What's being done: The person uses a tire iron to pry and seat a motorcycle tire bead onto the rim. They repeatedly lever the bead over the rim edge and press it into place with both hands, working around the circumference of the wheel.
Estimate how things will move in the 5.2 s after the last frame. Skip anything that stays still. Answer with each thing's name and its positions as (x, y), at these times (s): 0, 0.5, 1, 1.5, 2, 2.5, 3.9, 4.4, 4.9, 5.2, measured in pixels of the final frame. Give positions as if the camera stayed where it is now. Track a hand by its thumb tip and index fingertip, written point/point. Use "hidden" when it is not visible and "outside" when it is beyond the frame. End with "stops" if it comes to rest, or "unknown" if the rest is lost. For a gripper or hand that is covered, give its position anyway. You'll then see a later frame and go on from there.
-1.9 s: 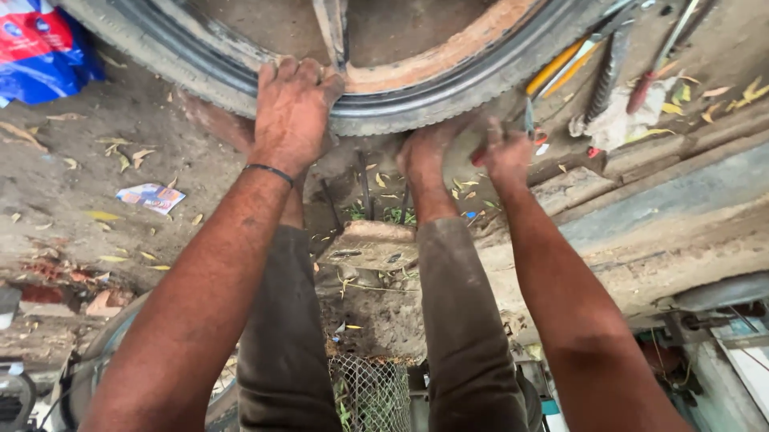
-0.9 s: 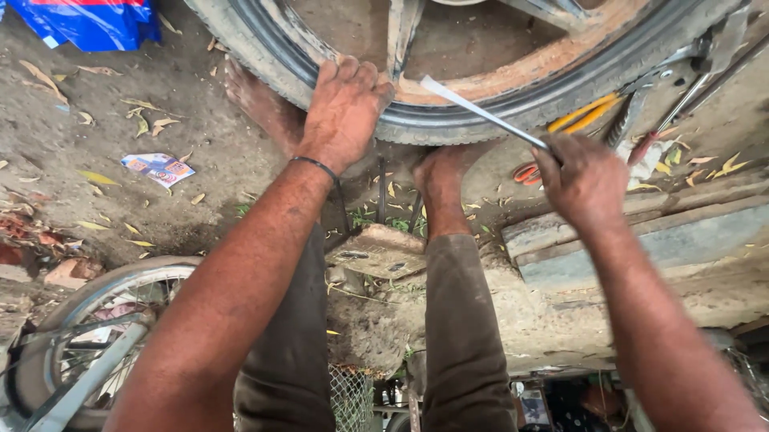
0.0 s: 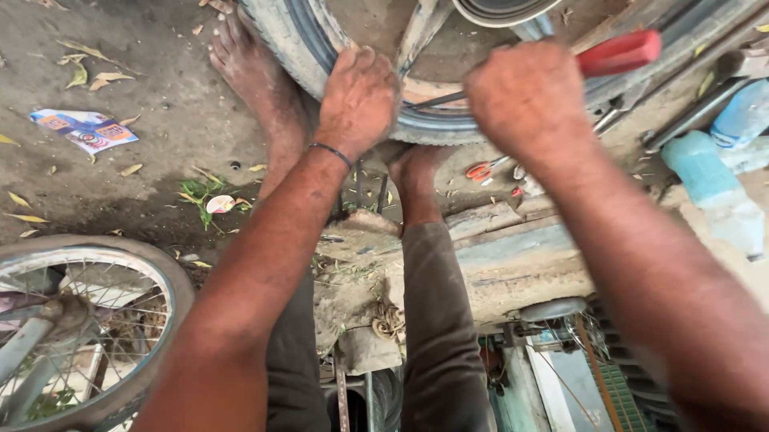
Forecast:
long red-handled screwdriver (tire lever): (529, 78) (456, 190) (405, 198) (390, 200) (474, 176) (476, 174) (435, 221) (574, 362) (691, 385) (606, 384)
five-spoke motorcycle wheel with tire: (499, 24) (500, 40) (451, 66) (433, 73) (430, 63) (427, 70) outside stops
left hand: (395, 91)/(389, 89) (395, 89)/(397, 66) (376, 86)/(386, 63) (366, 114)/(368, 88) (361, 102)/(368, 86) (359, 102)/(355, 77) (467, 79)/(466, 18) (142, 427)/(118, 401) (246, 405)/(221, 378) outside
right hand: (490, 84)/(501, 100) (429, 186)/(448, 150) (387, 231)/(412, 185) (384, 206)/(395, 182) (465, 168)/(452, 162) (464, 160)/(450, 142) (449, 247)/(448, 245) (552, 377)/(545, 376) (652, 418)/(641, 421) (591, 418)/(585, 416)

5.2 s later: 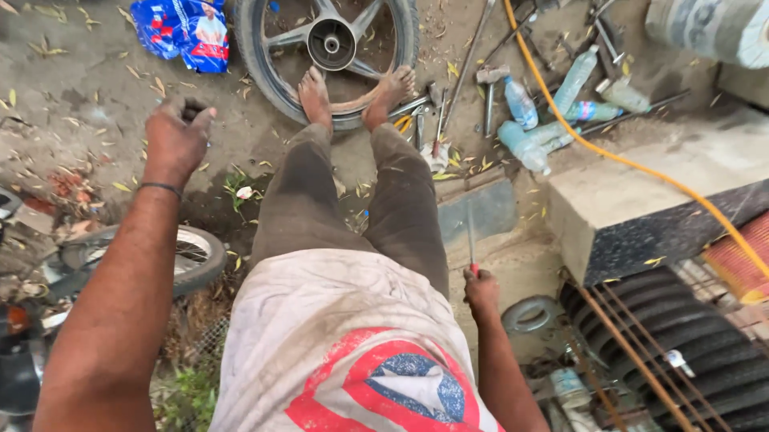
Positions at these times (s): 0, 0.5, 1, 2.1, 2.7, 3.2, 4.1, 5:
long red-handled screwdriver (tire lever): (471, 246) (538, 184) (539, 202) (600, 125) (557, 167) (579, 77) (566, 16) (569, 32)
left hand: (214, 115)/(205, 115) (252, 200)/(240, 194) (228, 137)/(223, 137) (307, 217)/(296, 207) (258, 168)/(253, 166) (242, 158)/(231, 155) (235, 199)/(222, 192) (266, 210)/(262, 208)
right hand: (467, 270)/(470, 278) (524, 222)/(526, 225) (537, 217)/(548, 218) (580, 164)/(590, 169) (557, 174)/(574, 177) (571, 114)/(581, 118) (562, 58)/(589, 60) (578, 70)/(605, 60)

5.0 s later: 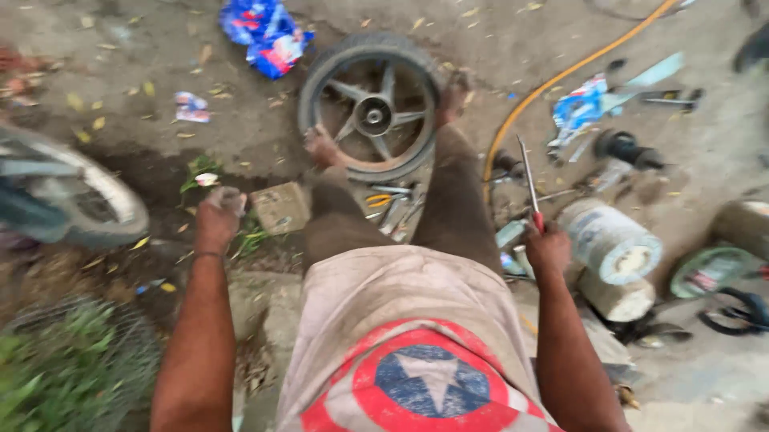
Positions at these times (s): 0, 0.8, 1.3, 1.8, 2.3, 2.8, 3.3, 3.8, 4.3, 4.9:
long red-handled screwdriver (tire lever): (532, 198) (551, 208) (470, 248) (521, 239) (462, 280) (484, 246) (404, 267) (415, 247) (344, 262) (358, 261)
left hand: (244, 198)/(240, 196) (281, 202)/(280, 186) (219, 162)/(206, 157) (230, 72)/(220, 60) (253, 149)/(244, 137) (226, 135)/(220, 124) (164, 101)/(157, 97) (207, 93)/(202, 78) outside (168, 28)/(163, 24)
right hand: (530, 223)/(545, 226) (538, 232)/(539, 239) (475, 254)/(483, 265) (503, 253)/(500, 261) (455, 287)/(458, 298) (469, 265)/(470, 276) (395, 284)/(402, 296) (401, 262)/(405, 275) (327, 282)/(330, 294) (338, 282)/(342, 292)

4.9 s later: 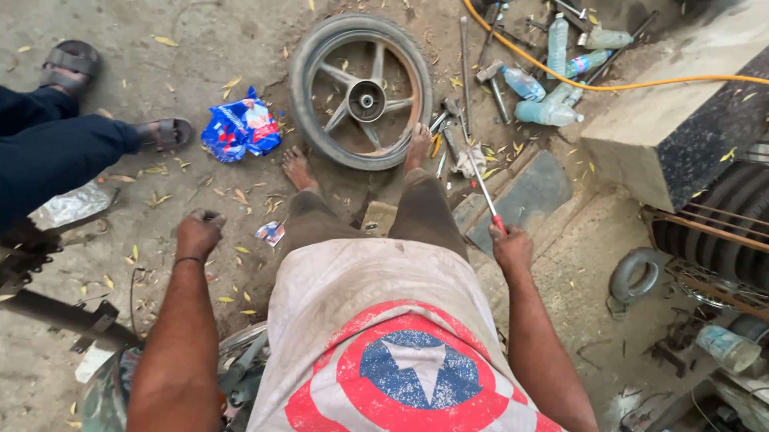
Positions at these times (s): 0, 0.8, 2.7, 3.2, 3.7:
long red-handled screwdriver (tire lever): (487, 199) (504, 175) (468, 102) (412, 36) (397, 70)
left hand: (228, 213)/(223, 214) (329, 174)/(320, 172) (295, 90)/(281, 81) (302, 91)/(285, 68) unknown
right hand: (491, 227)/(502, 231) (521, 193)/(519, 193) (477, 106)/(482, 100) (427, 51)/(430, 39) (405, 91)/(406, 84)

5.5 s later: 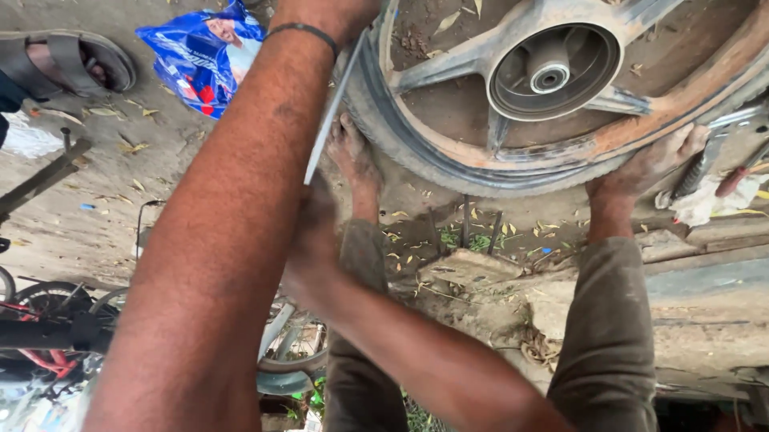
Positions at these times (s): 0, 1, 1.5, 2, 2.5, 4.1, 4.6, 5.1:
long red-handled screwdriver (tire lever): (320, 144) (446, 119) (441, 102) (474, 120) (260, 143) (480, 102) (513, 119) (282, 220)
five-spoke motorcycle wheel with tire: (553, 70) (552, 60) (553, 66) (553, 67) (558, 73) (489, 96) (482, 121) (567, 68)
left hand: outside (346, 113)/(345, 110) (350, 51)/(342, 35) (375, 16)/(351, 8) (399, 24)/(361, 16) (384, 37)/(377, 40) (423, 33)/(412, 21) (392, 66)/(327, 0)
right hand: (691, 128)/(702, 107) (463, 169)/(466, 163) (467, 138)/(474, 142) (506, 162)/(495, 146) (651, 121)/(706, 112) (491, 138)/(505, 134) (545, 138)/(558, 129) (638, 124)/(690, 107)

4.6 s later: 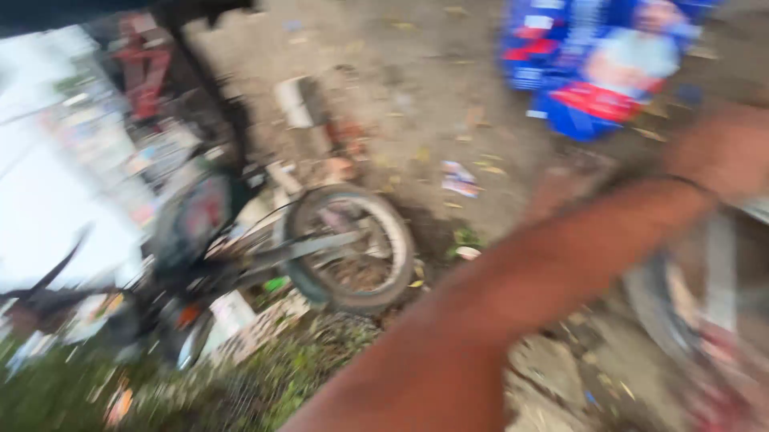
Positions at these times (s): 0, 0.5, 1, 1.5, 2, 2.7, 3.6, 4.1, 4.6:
long red-handled screwdriver (tire lever): (719, 294) (422, 168) (582, 240) (668, 268) (673, 252) (635, 309) (480, 163) (585, 254) (633, 319)
five-spoke motorcycle wheel with tire: (709, 276) outside outside outside outside outside outside outside outside
left hand: (754, 160)/(753, 140) (687, 158)/(707, 54) (734, 157)/(707, 39) (672, 138)/(681, 47) (657, 140)/(658, 79) (671, 147)/(714, 52) (675, 148)/(679, 112) (662, 140)/(654, 95) (736, 170)/(735, 96)
right hand: (742, 342)/(751, 341) outside (541, 270)/(560, 265) (682, 326)/(679, 321) (690, 292)/(688, 302) (623, 346)/(611, 341) outside (544, 290)/(548, 287) (562, 348)/(565, 342)

